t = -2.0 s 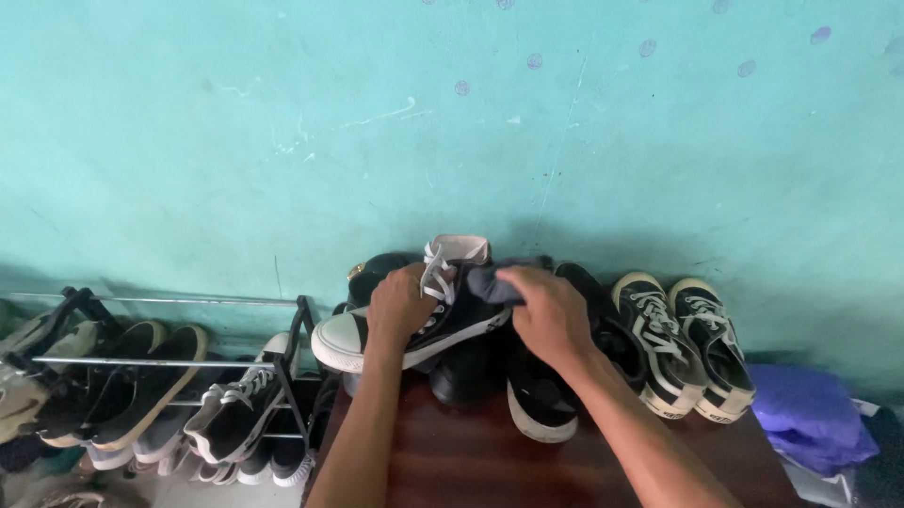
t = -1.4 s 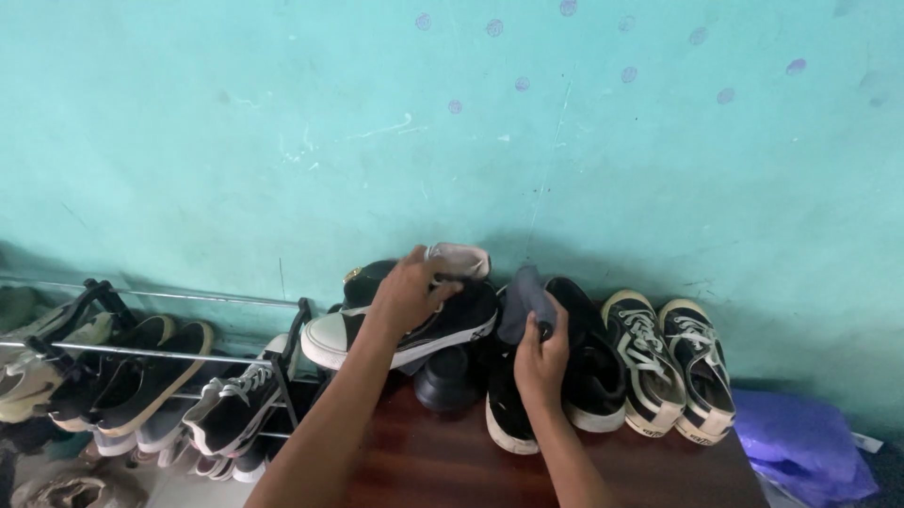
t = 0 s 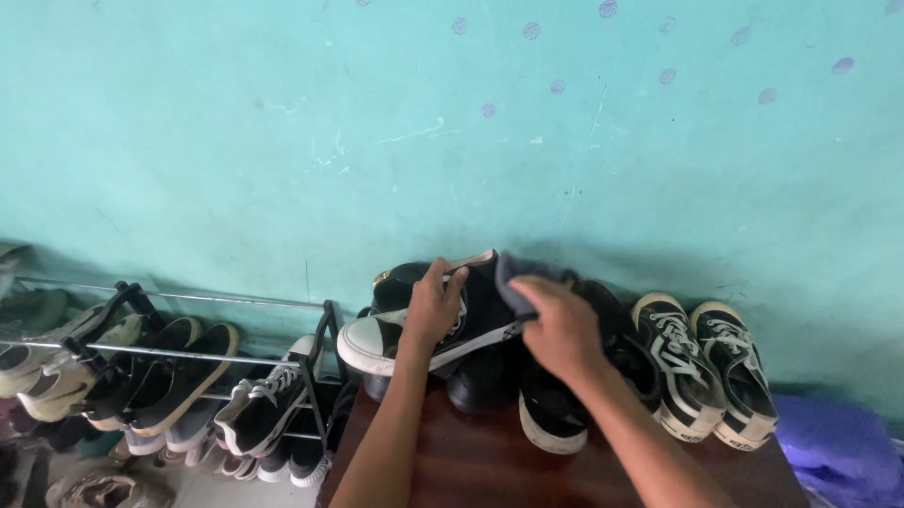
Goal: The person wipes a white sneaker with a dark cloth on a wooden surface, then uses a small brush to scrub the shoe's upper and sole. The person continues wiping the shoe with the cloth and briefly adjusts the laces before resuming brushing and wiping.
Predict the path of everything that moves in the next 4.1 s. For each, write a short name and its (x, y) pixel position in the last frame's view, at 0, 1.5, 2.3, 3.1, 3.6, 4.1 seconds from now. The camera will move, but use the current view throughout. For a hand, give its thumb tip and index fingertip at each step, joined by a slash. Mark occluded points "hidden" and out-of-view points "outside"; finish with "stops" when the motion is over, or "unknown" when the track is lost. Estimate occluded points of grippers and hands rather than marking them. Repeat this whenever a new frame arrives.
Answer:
black and white high-top sneaker: (445, 322) (452, 311) (448, 311) (432, 325) (482, 329) (474, 338)
dark grey cloth: (525, 279) (494, 299) (470, 308) (420, 306) (407, 310) (469, 314)
left hand: (462, 265)/(457, 285) (401, 292)/(388, 302) (361, 280)/(359, 314) (395, 327)/(371, 288) (394, 358)/(378, 324) (404, 363)/(394, 326)
right hand: (538, 317)/(507, 280) (500, 323)/(480, 314) (476, 320)/(460, 311) (463, 281)/(460, 271) (424, 334)/(379, 301) (460, 346)/(427, 307)

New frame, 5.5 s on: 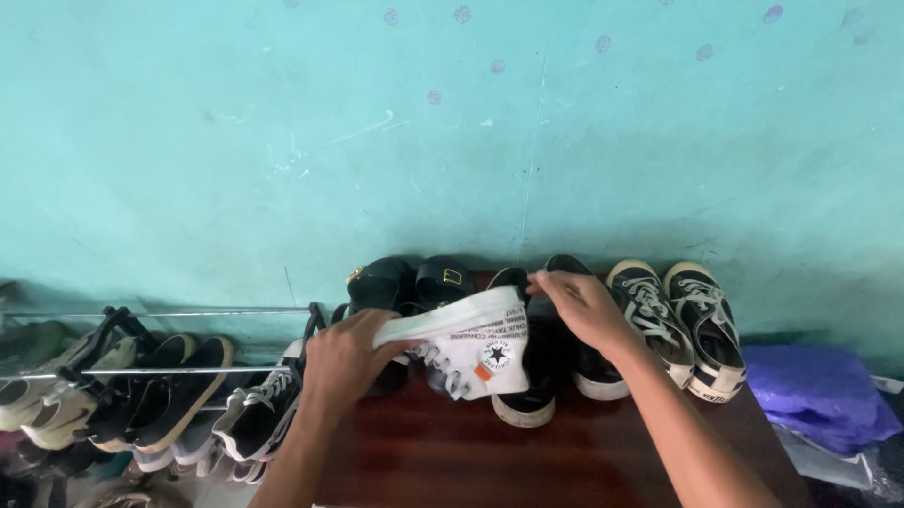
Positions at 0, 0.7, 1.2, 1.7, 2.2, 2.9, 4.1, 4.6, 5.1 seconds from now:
black and white high-top sneaker: (463, 344) (459, 341) (462, 334) (453, 299) (465, 308) (445, 303) (425, 289) stops
dark grey cloth: (544, 305) (544, 305) (544, 305) (552, 307) (389, 327) (495, 289) (547, 278) (544, 284) (543, 288)
left hand: (406, 342)/(395, 321) (396, 348)/(386, 318) (412, 333)/(396, 315) (386, 302)/(380, 279) (385, 278)/(376, 296) (382, 276)/(374, 298) (381, 270)/(373, 282) (394, 248)/(397, 244) (463, 252)/(459, 245)
right hand: (542, 272)/(527, 271) (520, 296)/(512, 286) (541, 293)/(519, 265) (552, 324)/(556, 304) (418, 342)/(400, 325) (524, 293)/(516, 286) (542, 290)/(547, 288) stops

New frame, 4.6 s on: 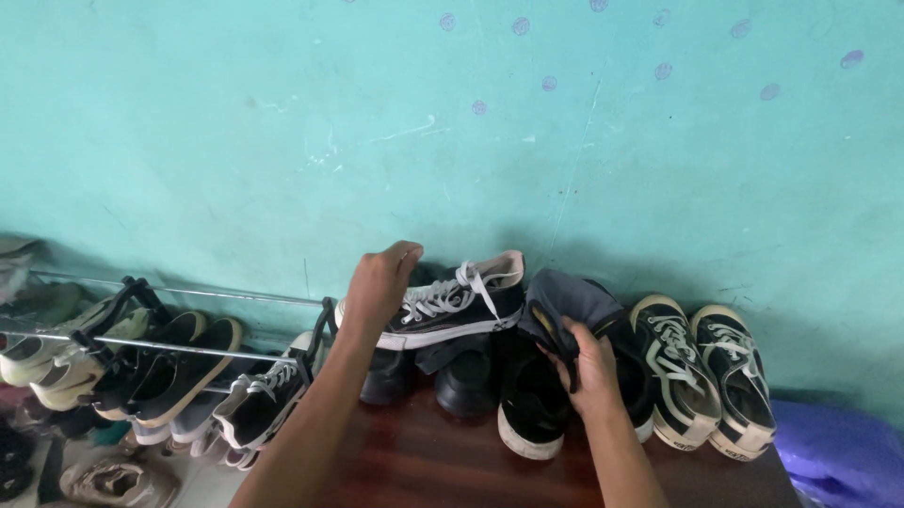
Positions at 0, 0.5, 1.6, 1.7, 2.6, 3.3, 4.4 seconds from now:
black and white high-top sneaker: (445, 303) (449, 304) (460, 323) (455, 323) (454, 317) (458, 320) (463, 297)
dark grey cloth: (568, 310) (567, 314) (566, 319) (564, 323) (467, 330) (519, 334) (382, 301)
left hand: (417, 256)/(420, 252) (486, 268)/(483, 260) (407, 394)/(415, 318) (400, 384)/(412, 313) (407, 379)/(406, 323) (412, 386)/(400, 302) (404, 364)/(376, 315)
right hand: (561, 317)/(570, 317) (560, 320)/(565, 319) (556, 313)/(564, 313) (556, 316)/(562, 319) (487, 361)/(464, 309) (530, 365)/(501, 327) (398, 326)/(391, 305)

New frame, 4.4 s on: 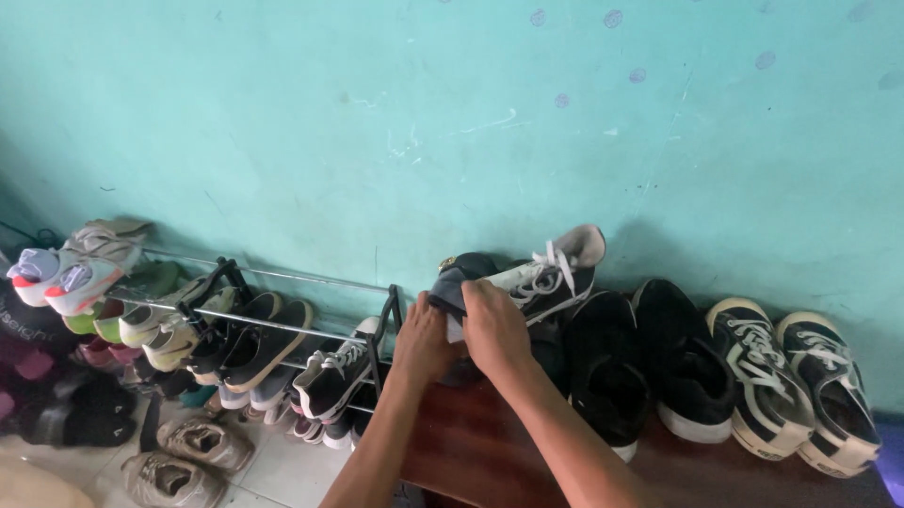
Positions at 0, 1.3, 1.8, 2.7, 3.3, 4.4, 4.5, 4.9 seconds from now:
black and white high-top sneaker: (534, 289) (519, 296) (560, 307) (565, 306) (586, 332) (570, 346) (558, 344) (576, 344)
dark grey cloth: (458, 286) (499, 361) (575, 349) (571, 354) (521, 359) (616, 300) (587, 298) (605, 294)
left hand: (473, 350)/(446, 301) (472, 349)/(444, 292) (487, 348)/(469, 267) (488, 318)/(473, 283) (501, 345)/(495, 313) (501, 370)/(504, 318) (517, 366)/(508, 317) (547, 363)/(536, 328)
right hand: (469, 313)/(464, 292) (508, 366)/(513, 365) (575, 351)/(571, 344) (569, 347)/(569, 361) (522, 340)/(517, 331) (626, 283)/(641, 272) (573, 304)/(598, 270) (596, 302)/(622, 293)

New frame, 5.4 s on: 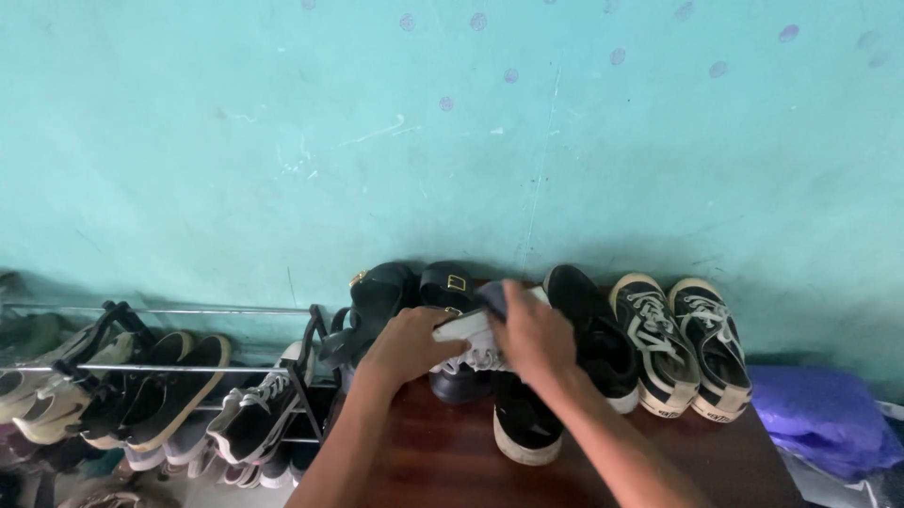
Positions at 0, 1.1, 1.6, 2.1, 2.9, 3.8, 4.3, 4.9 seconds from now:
black and white high-top sneaker: (477, 340) (477, 301) (483, 303) (487, 302) (481, 302) (497, 308) (503, 312) (489, 281)
dark grey cloth: (493, 298) (529, 293) (571, 272) (572, 298) (443, 352) (425, 306) (465, 304) (597, 244)
left hand: (463, 349)/(454, 321) (441, 291)/(432, 283) (441, 293)/(434, 286) (442, 287)/(435, 286) (399, 261)/(426, 282) (390, 304)/(392, 337) (434, 342)/(420, 324) (425, 314)/(410, 279)
right hand: (485, 317)/(502, 296) (542, 298)/(548, 272) (570, 261)/(579, 247) (587, 323)/(557, 288) (454, 366)/(422, 330) (435, 330)/(399, 286) (482, 330)/(445, 282) (586, 245)/(581, 256)

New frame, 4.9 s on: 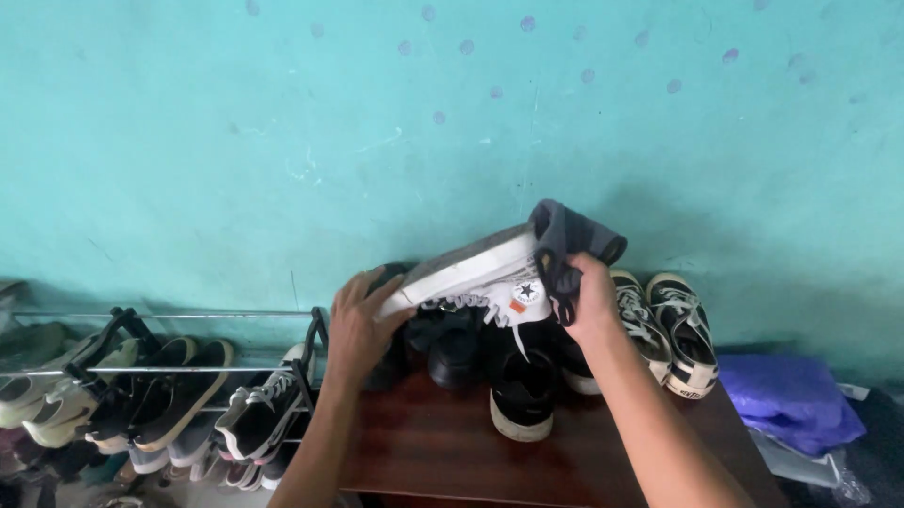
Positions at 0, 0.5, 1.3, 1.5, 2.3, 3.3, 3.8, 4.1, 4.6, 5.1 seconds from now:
black and white high-top sneaker: (473, 279) (478, 288) (473, 303) (475, 304) (439, 308) (431, 303) (416, 309) (411, 284) (437, 329) (473, 322)
dark grey cloth: (569, 247) (539, 251) (528, 264) (531, 265) (501, 269) (487, 263) (484, 264) (537, 236) (506, 256) (402, 304)
left hand: (414, 309)/(401, 277) (470, 275)/(443, 219) (466, 301)/(471, 265) (469, 304)/(482, 271) (449, 298)/(438, 257) (401, 290)/(418, 250) (415, 300)/(378, 250) (374, 276)/(357, 221) (425, 321)/(408, 284) (411, 322)/(401, 298)
right hand: (559, 248)/(556, 258) (542, 262)/(538, 261) (536, 283)/(521, 283) (535, 284)/(520, 284) (510, 290)/(493, 287) (490, 277)/(478, 272) (476, 273)/(483, 261) (539, 238)/(534, 248) (522, 260)/(517, 249) (420, 331)/(387, 296)

